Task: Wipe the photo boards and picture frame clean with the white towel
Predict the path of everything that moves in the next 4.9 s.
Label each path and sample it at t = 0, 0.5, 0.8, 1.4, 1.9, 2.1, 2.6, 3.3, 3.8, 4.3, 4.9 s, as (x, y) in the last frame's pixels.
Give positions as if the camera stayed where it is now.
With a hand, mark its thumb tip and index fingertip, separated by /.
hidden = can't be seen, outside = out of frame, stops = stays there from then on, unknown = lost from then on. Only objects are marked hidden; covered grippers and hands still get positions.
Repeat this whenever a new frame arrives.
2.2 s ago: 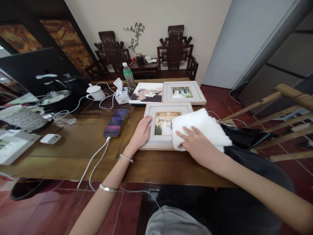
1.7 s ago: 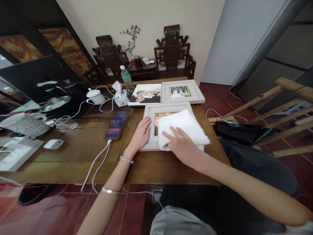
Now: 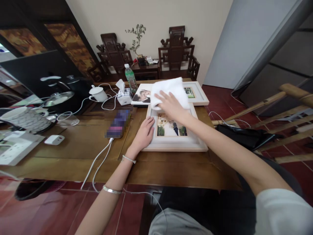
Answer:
white folded towel: (170, 95) (185, 101) (202, 106) (204, 130) (187, 108) (193, 125) (189, 122) (192, 135) (183, 116) (183, 120) (170, 125)
right hand: (164, 107)/(159, 108) (180, 109)/(176, 111) (200, 114)/(191, 116) (201, 144)/(189, 141) (179, 118)/(177, 118) (188, 138)/(181, 139) (187, 136)/(175, 131) (190, 152)/(176, 149) (181, 128)/(169, 124) (180, 133)/(168, 131) (164, 139)/(157, 136)

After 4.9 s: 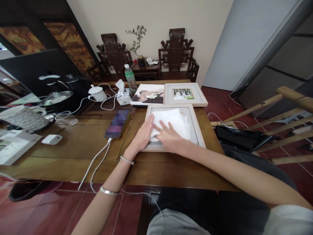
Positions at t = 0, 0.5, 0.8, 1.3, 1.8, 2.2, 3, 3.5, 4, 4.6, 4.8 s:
white folded towel: (170, 125) (169, 120) (183, 132) (180, 138) (210, 140) (200, 112) (197, 150) (162, 104) (198, 109) (199, 126) (191, 105)
left hand: (153, 125)/(154, 116) (151, 125)/(152, 113) (155, 129)/(156, 121) (151, 128)/(155, 121) (152, 128)/(156, 121) (153, 129)/(156, 121) (152, 129)/(156, 120) (151, 129)/(156, 121) stops
right hand: (163, 139)/(156, 137) (156, 133)/(153, 130) (174, 148)/(169, 147) (162, 149)/(160, 145) (195, 152)/(191, 148) (197, 123)/(187, 119) (191, 143)/(175, 142) (159, 114)/(154, 114) (199, 120)/(187, 119) (198, 140)/(184, 135) (192, 116)/(180, 110)

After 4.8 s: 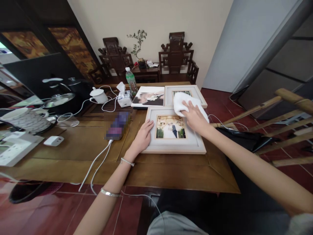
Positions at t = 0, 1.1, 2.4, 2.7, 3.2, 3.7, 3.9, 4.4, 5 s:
white folded towel: (190, 107) (185, 112) (182, 110) (181, 118) (178, 145) (176, 109) (168, 115) (196, 137) (172, 134)
left hand: (149, 132)/(156, 123) (150, 131)/(156, 123) (152, 130)/(157, 124) (152, 130)/(156, 123) (152, 130)/(156, 123) (153, 128)/(154, 117) (152, 127)/(151, 115) (154, 129)/(153, 121) (152, 128)/(155, 122)
right hand: (191, 118)/(180, 112) (182, 123)/(172, 116) (178, 119)/(169, 113) (178, 130)/(167, 126) (176, 162)/(161, 158) (169, 119)/(161, 113) (158, 126)/(153, 123) (186, 152)/(175, 149) (161, 150)/(157, 150)

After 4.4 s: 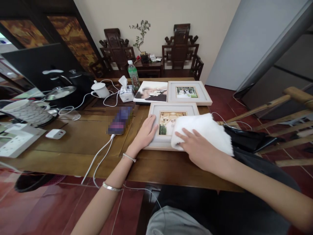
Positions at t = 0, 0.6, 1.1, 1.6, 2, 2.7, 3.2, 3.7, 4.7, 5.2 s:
white folded towel: (201, 134) (176, 131) (205, 131) (200, 97) (203, 127) (163, 103) (203, 106) (205, 142) (195, 143) (189, 105)
left hand: (157, 125)/(157, 117) (155, 124)/(158, 118) (157, 127)/(159, 120) (156, 127)/(159, 120) (157, 127)/(159, 120) (152, 128)/(160, 121) (151, 129)/(160, 122) (156, 127)/(159, 120) stops
right hand: (190, 150)/(179, 146) (164, 146)/(160, 146) (200, 144)/(187, 137) (201, 108)/(188, 101) (199, 139)/(188, 137) (156, 112)/(153, 112) (202, 114)/(194, 117) (208, 158)/(190, 154) (189, 158)/(181, 160) (184, 116)/(175, 112)

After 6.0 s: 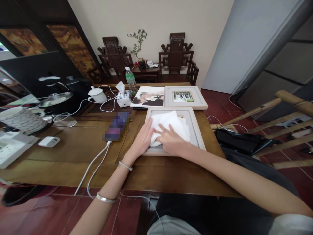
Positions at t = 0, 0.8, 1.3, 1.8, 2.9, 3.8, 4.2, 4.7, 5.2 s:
white folded towel: (169, 128) (167, 136) (176, 142) (198, 141) (210, 131) (199, 143) (185, 111) (185, 149) (181, 110)
left hand: (153, 129)/(153, 119) (147, 127)/(151, 118) (150, 127)/(154, 122) (154, 132)/(156, 124) stops
right hand: (165, 143)/(157, 142) (158, 153)/(153, 152) (165, 158)/(162, 159) (191, 155)/(185, 159) (204, 140)/(194, 137) (205, 152)/(185, 146) (182, 122)/(175, 121) (187, 165)/(174, 166) (180, 120)/(172, 119)

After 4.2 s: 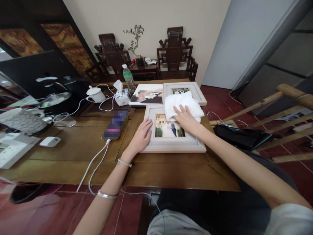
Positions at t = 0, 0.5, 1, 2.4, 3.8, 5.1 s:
white folded towel: (183, 107) (183, 145) (180, 107) (180, 104) (181, 107) (185, 124)
right hand: (181, 119)/(174, 118) (184, 160)/(172, 162) (178, 117)/(170, 116) (178, 114)/(171, 114) (178, 118)/(171, 117) (182, 139)/(169, 135)

